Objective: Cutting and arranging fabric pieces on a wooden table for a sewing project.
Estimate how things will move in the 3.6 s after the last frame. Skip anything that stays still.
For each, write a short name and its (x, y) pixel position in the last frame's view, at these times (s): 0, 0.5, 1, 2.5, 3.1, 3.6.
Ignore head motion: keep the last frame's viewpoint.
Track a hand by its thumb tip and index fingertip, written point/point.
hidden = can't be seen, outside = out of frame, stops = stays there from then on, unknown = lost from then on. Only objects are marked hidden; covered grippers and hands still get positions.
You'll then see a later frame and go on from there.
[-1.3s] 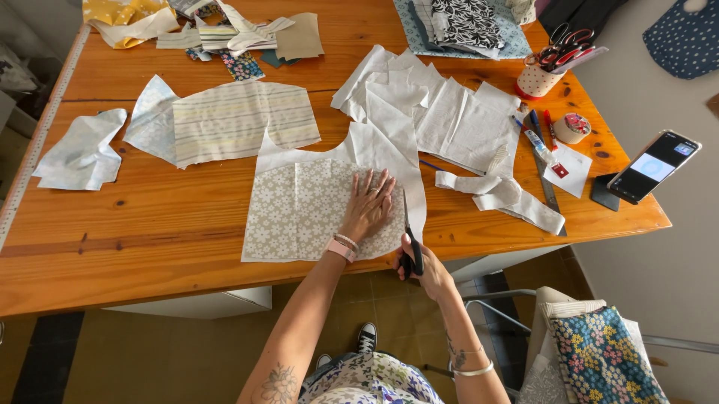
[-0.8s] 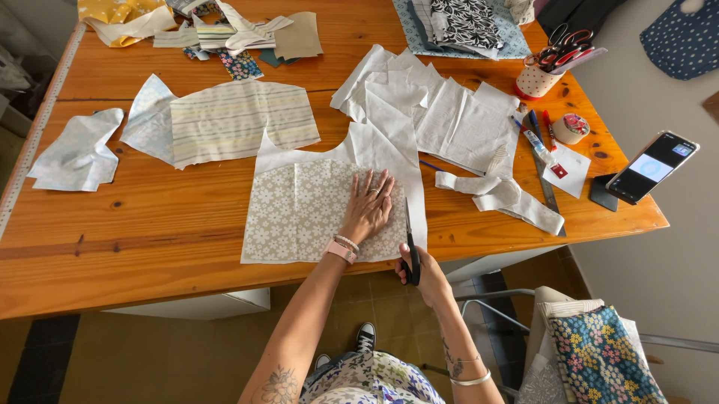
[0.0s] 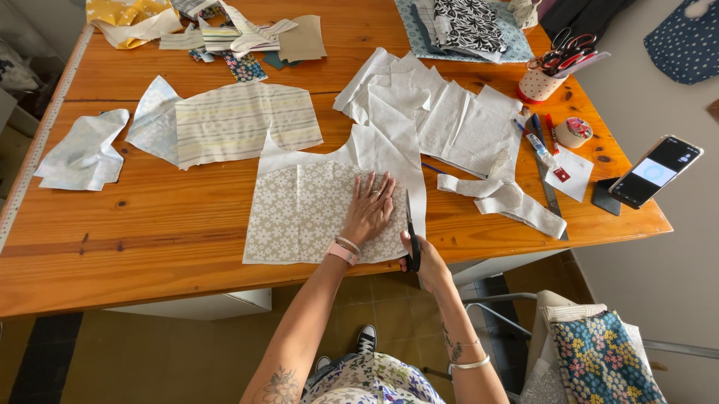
black-handled fabric scissors: (412, 237) (410, 220) (413, 223) (425, 192) (432, 185) (440, 179)
left hand: (390, 201)/(395, 179) (391, 200)/(396, 178) (391, 200)/(395, 178) (397, 192)/(400, 168) (401, 188)/(407, 164) (401, 188)/(405, 164)
right hand: (401, 229)/(400, 246) (398, 210)/(394, 228) (401, 214)/(398, 232) (422, 190)/(418, 210) (432, 188)/(428, 206) (442, 187)/(446, 199)

